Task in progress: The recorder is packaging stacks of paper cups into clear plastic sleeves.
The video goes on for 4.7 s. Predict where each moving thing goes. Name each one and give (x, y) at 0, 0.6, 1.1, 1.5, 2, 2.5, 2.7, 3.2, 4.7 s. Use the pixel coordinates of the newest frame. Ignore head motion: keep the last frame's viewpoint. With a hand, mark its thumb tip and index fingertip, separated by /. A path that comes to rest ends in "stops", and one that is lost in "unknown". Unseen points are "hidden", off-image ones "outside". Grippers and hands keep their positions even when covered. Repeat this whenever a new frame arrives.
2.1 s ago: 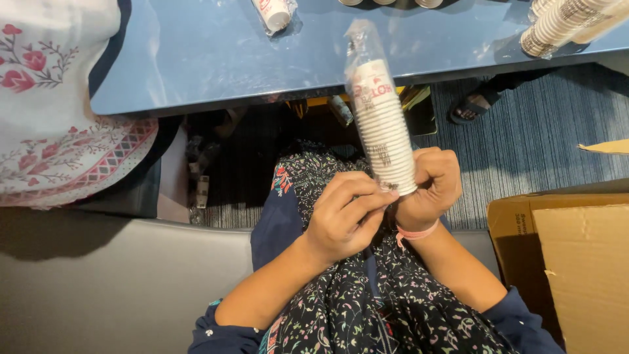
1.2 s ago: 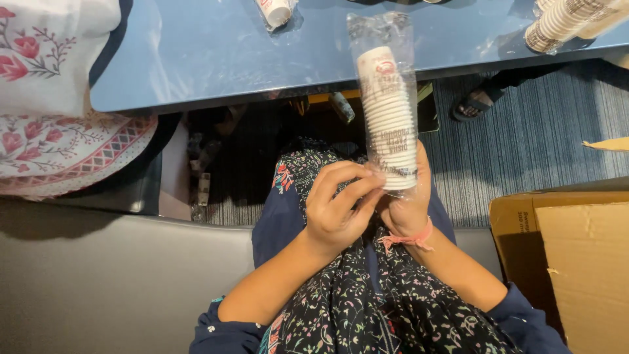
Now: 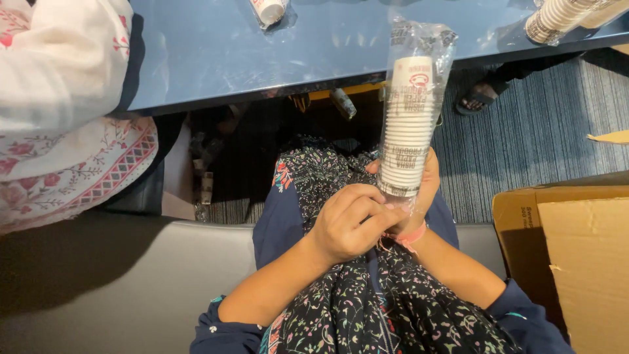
paper cup stack in clear sleeve: (408, 126) (419, 122) (388, 130) (382, 128) (361, 140) (303, 140) (287, 139) (348, 139) (487, 1)
left hand: (390, 218)/(403, 209) (411, 236)/(419, 226) (390, 200)/(370, 187) (387, 197)/(386, 195) (362, 175)/(369, 152) (325, 164)/(329, 137) (312, 158)/(314, 133) (371, 192)/(365, 154) (362, 174)/(347, 126)
right hand: (398, 154)/(398, 149) (416, 152)/(414, 154) (389, 170)/(414, 182) (393, 163)/(415, 170) (383, 176)/(397, 176) (368, 215)/(384, 229) (381, 242)/(403, 235) (356, 185)/(374, 159) (450, 25)/outside

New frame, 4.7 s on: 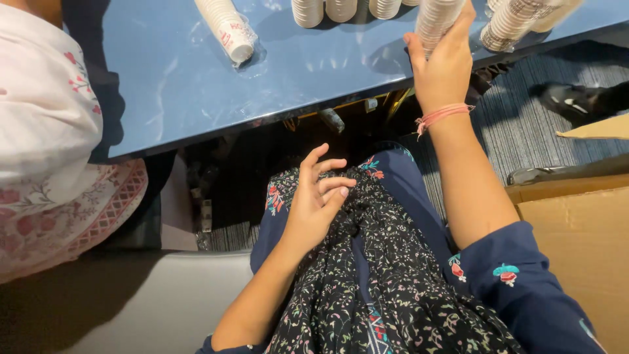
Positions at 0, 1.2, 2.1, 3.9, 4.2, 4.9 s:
paper cup stack in clear sleeve: (439, 18) (458, 12) stops
stack of white paper cups: (308, 12) (308, 12) outside (329, 28) (308, 39) (308, 39)
clear plastic sleeve: hidden hidden hidden hidden (359, 121) (338, 131)
left hand: (343, 190)/(325, 146) (295, 193)/(289, 171) (318, 16)/outside (355, 66)/(303, 2) (357, 187)/(287, 118) (313, 201)/(305, 203)
right hand: (412, 41)/(468, 5) (402, 69)/(419, 44) (402, 87)/(410, 57) unknown

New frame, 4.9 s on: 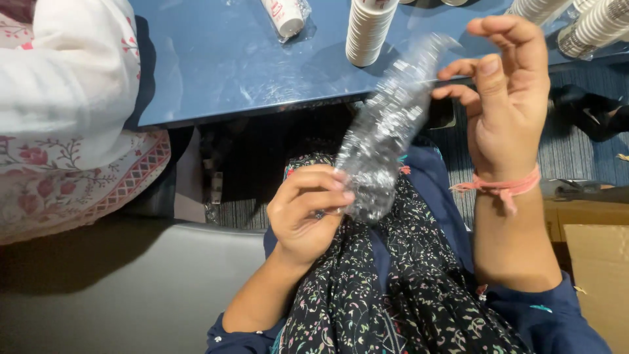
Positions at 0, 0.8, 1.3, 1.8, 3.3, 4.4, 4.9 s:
stack of white paper cups: (369, 29) (369, 29) (369, 29) (369, 29) (430, 223) (458, 192) (518, 185)
clear plastic sleeve: (388, 128) (285, 122) (342, 137) (300, 147) (374, 126) (526, 113) (517, 150)
left hand: (351, 197)/(345, 199) (333, 191)/(321, 189) (343, 203)/(332, 197) (329, 167)/(332, 127) (345, 117)/(391, 111) (529, 207)/(511, 106) (520, 238)/(505, 167)
right hand: (485, 63)/(473, 58) (348, 181)/(358, 156) (371, 160)/(380, 169) (346, 211)/(345, 192) (421, 250)/(443, 198) (435, 230)/(455, 192) (471, 214)/(528, 202)

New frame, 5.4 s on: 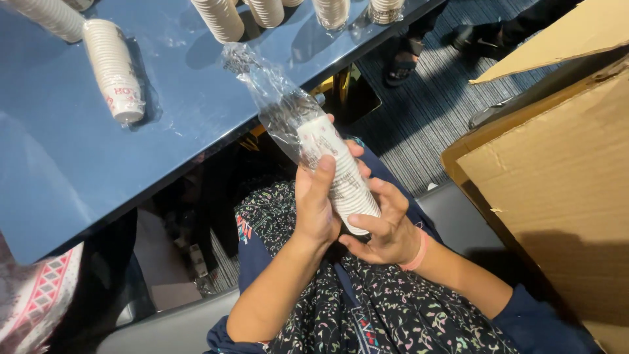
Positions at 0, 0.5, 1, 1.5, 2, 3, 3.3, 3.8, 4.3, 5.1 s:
stack of white paper cups: (339, 174) (367, 196) (377, 169) (349, 145) (354, 143) (355, 140) (373, 126) (357, 135) (368, 129) (357, 151)
clear plastic sleeve: (287, 113) (345, 137) (365, 116) (346, 100) (375, 103) (364, 110) (368, 110) (359, 140) (372, 140) (358, 159)
left hand: (326, 156)/(329, 119) (382, 210)/(377, 174) (395, 226)/(339, 156) (365, 198)/(323, 143) (342, 191)/(327, 156) (322, 175)/(334, 166) (366, 195)/(365, 190) (390, 218)/(390, 211) (396, 225)/(396, 219) (357, 197)/(361, 169)
right hand: (343, 232)/(357, 216) (362, 216)/(393, 216) (372, 207)/(407, 201) (370, 177)/(378, 172) (369, 190)/(372, 173) (336, 199)/(362, 150) (358, 168)/(396, 152) (372, 161)/(401, 165) (391, 161)/(406, 168) (367, 199)/(384, 204)

